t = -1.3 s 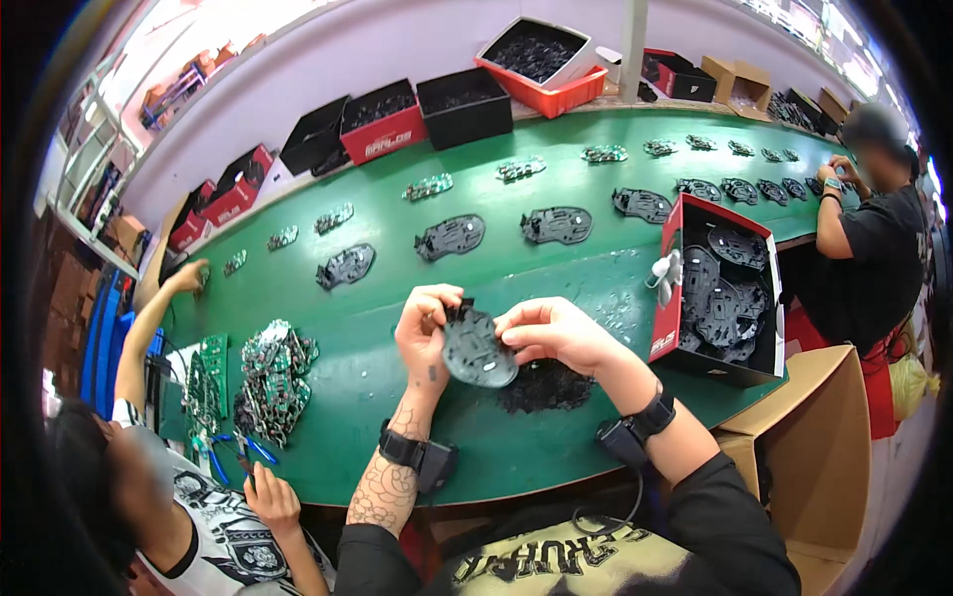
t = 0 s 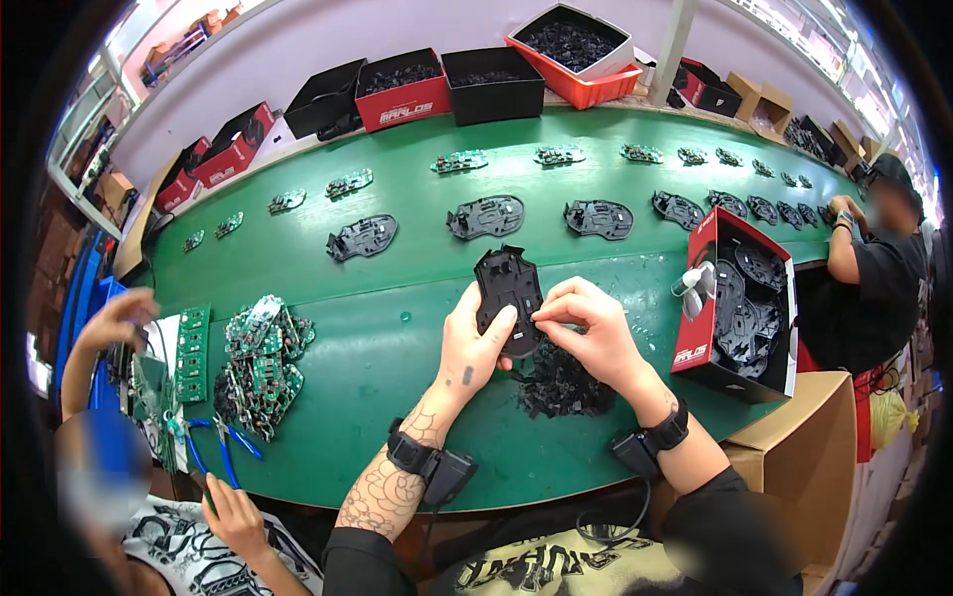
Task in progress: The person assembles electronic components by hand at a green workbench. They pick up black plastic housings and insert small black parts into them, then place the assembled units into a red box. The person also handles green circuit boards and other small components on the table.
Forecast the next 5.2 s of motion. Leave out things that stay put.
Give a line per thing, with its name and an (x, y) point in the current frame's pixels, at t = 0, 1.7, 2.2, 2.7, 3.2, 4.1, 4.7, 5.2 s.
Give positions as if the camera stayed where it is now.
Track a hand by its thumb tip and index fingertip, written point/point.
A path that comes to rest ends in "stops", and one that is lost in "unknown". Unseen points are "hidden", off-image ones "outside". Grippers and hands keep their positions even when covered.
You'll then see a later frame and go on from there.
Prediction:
black plastic mouse base: (508, 299) (526, 304) (524, 333) (314, 221) (306, 259) (334, 256) stops
left hand: (513, 308)/(508, 281) (526, 327)/(505, 276) (507, 308)/(495, 276) (287, 213)/(275, 214) (282, 247)/(262, 244) (711, 299)/(734, 283) (482, 301)/(472, 281) (486, 304)/(492, 309)
right hand: (545, 327)/(541, 317) (546, 309)/(546, 292) (537, 321)/(530, 295) (537, 327)/(539, 321) (533, 322)/(534, 317) (511, 345)/(518, 329) (548, 323)/(549, 316) (559, 335)/(562, 326)

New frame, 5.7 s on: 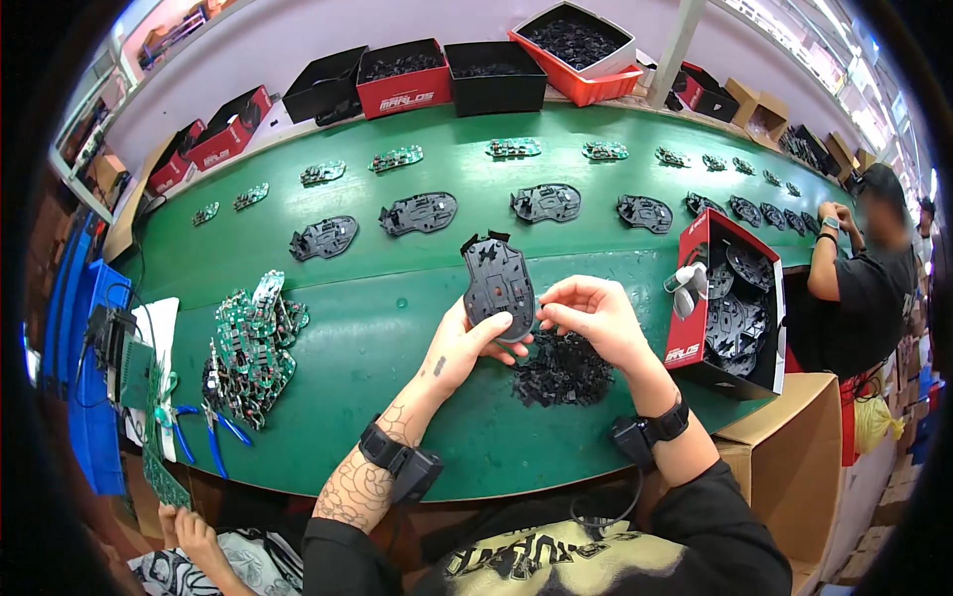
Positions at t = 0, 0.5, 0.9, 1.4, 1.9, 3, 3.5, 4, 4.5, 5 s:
black plastic mouse base: (499, 288) (504, 291) (505, 294) (508, 296) (484, 283) (482, 284) (479, 283) (481, 283) (494, 291) (498, 302)
small black plastic insert: hidden hidden hidden hidden hidden hidden hidden hidden (543, 292) (514, 302)
left hand: (509, 314)/(514, 303) (515, 319)/(513, 298) (515, 323)/(513, 301) (521, 330)/(518, 301) (495, 308)/(495, 293) (492, 309)/(490, 290) (489, 311)/(488, 290) (490, 311)/(489, 287) (507, 329)/(487, 276) (511, 341)/(495, 283)
right hand: (550, 307)/(543, 301) (541, 316)/(535, 306) (539, 318)/(537, 309) (535, 318)/(543, 307) (547, 359)/(546, 351) (548, 331)/(544, 322) (533, 350)/(525, 340) (531, 356)/(532, 348) (546, 299)/(540, 288) (526, 309)/(525, 296)

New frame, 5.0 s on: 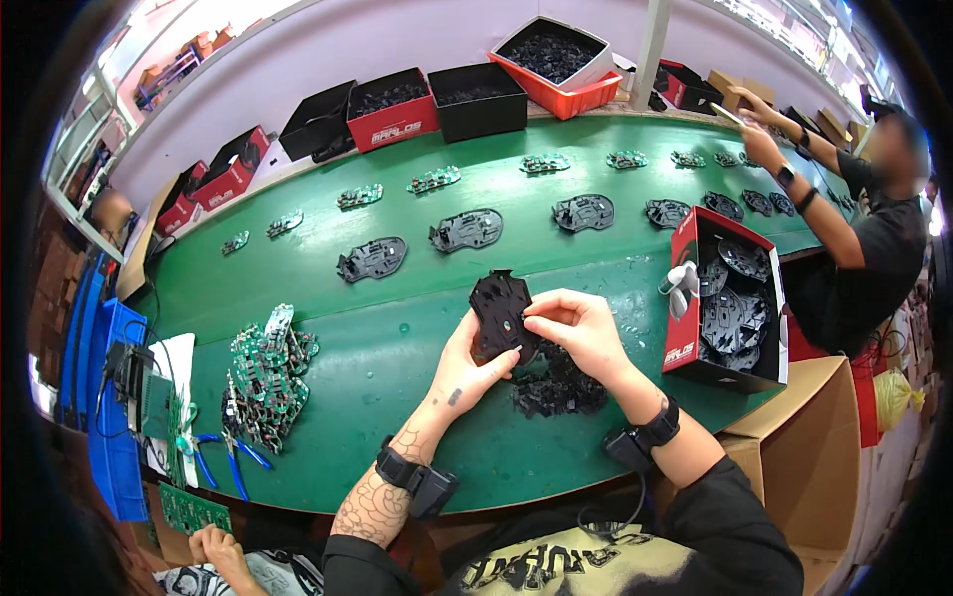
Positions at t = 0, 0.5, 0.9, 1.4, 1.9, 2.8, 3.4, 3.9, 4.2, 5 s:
black plastic mouse base: (505, 316) (505, 315) (492, 340) (366, 260) (290, 256) (324, 268) stops
black plastic mouse base: hidden hidden hidden hidden hidden hidden (750, 271) (725, 337) (499, 310) (525, 293)
left hand: (521, 354)/(501, 299) (513, 350)/(492, 295) (477, 320)/(463, 289) (344, 244)/(336, 232) (267, 255)/(257, 264) (732, 324)/(741, 294) (731, 334)/(747, 306) (699, 323)/(715, 317) (512, 304)/(499, 309) (502, 298)/(524, 295)
right hand: (533, 321)/(531, 309) (528, 314)/(520, 298) (514, 330)/(510, 313) (523, 333)/(527, 324) (542, 329)/(545, 326) (531, 318)/(526, 309) (532, 324)/(527, 317) (583, 286)/(579, 269) (557, 290)/(548, 284) (550, 301)/(546, 292)

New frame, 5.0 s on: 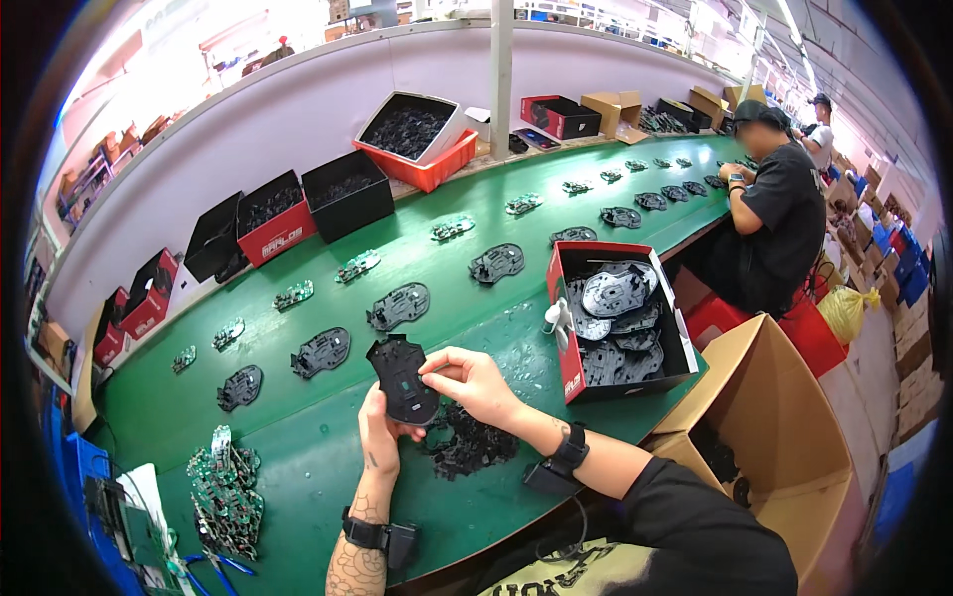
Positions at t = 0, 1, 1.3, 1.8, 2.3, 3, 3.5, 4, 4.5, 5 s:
black plastic mouse base: (404, 380) (392, 396) (397, 412) (394, 416) (392, 418) (390, 414) (392, 404) (372, 395) stops
left hand: (382, 391)/(404, 380) (396, 412)/(387, 390) (402, 429)/(385, 400) (403, 441)/(387, 411) (401, 444)/(388, 417) (396, 435)/(382, 405) (394, 416)/(378, 389) (374, 401)/(370, 383) (366, 402)/(365, 385) (363, 402)/(364, 383)
right hand: (428, 380)/(423, 373) (425, 410)/(421, 399) (431, 415)/(425, 406) (432, 422)/(424, 413) (430, 422)/(420, 413) (427, 423)/(419, 411) (427, 407)/(427, 398) (426, 401)/(428, 397) (447, 431)/(449, 425) (432, 418)/(432, 412)

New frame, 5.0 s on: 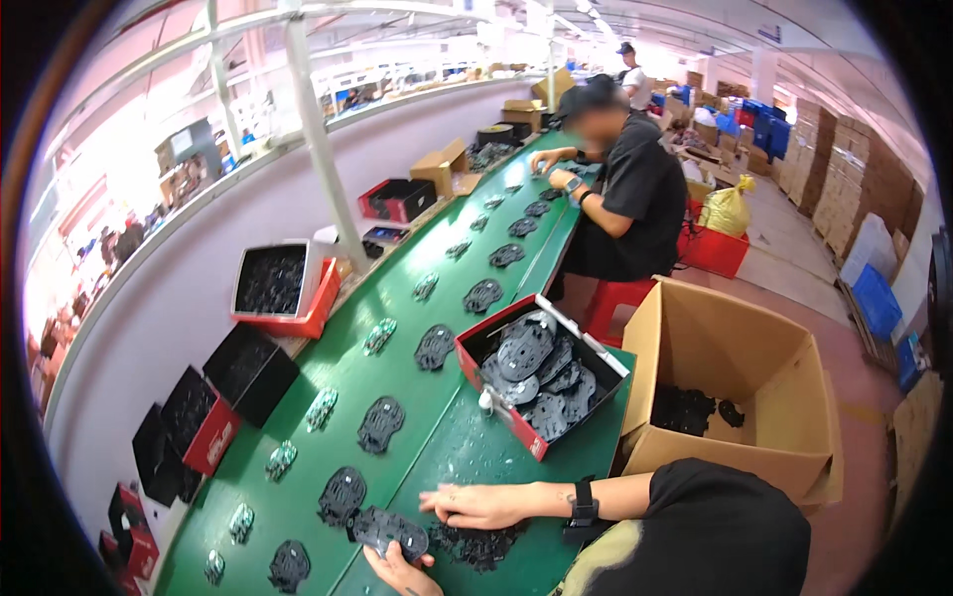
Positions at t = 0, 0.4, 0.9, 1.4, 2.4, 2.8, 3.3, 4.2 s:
black plastic mouse base: (389, 533) (388, 537) (389, 535) (394, 529) (376, 524) (365, 532) (361, 550) (389, 561)
left hand: (388, 544)/(376, 529) (390, 544)/(379, 531) (390, 544)/(379, 530) (400, 535)/(383, 523) (369, 531)/(365, 521) (358, 543)/(353, 531) (350, 562)/(338, 549) (395, 569)/(373, 540)
right hand: (449, 523)/(444, 518) (449, 520)/(451, 515) (471, 514)/(469, 506) (461, 534)/(458, 528) (487, 488)/(486, 481) (494, 495)/(491, 491) (502, 495)/(501, 490) (507, 502)/(499, 498)

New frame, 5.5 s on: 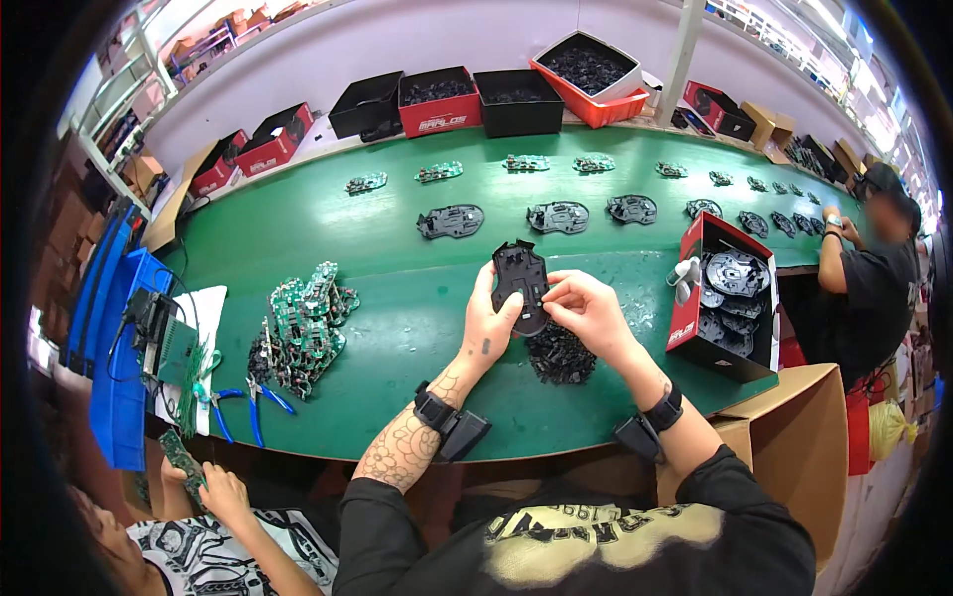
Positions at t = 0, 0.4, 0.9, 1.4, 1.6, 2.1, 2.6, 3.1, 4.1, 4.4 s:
black plastic mouse base: (520, 286) (517, 286) (511, 285) (478, 297) (479, 274) (472, 270) (495, 278) (523, 294) (542, 302) (538, 294)
left hand: (519, 293)/(505, 258) (519, 292)/(504, 256) (502, 287)/(510, 258) (476, 310)/(478, 285) (480, 283)/(483, 274) (457, 267)/(473, 265) (491, 282)/(495, 272) (529, 300)/(521, 270) (524, 290)/(509, 247) (510, 270)/(506, 248)
right hand: (550, 308)/(548, 297) (544, 309)/(546, 301) (525, 305)/(535, 295) (496, 314)/(506, 301) (522, 288)/(530, 270) (554, 300)/(562, 292) (561, 311)/(559, 305) (580, 287)/(567, 277) (556, 298)/(544, 283) (568, 278)/(562, 270)

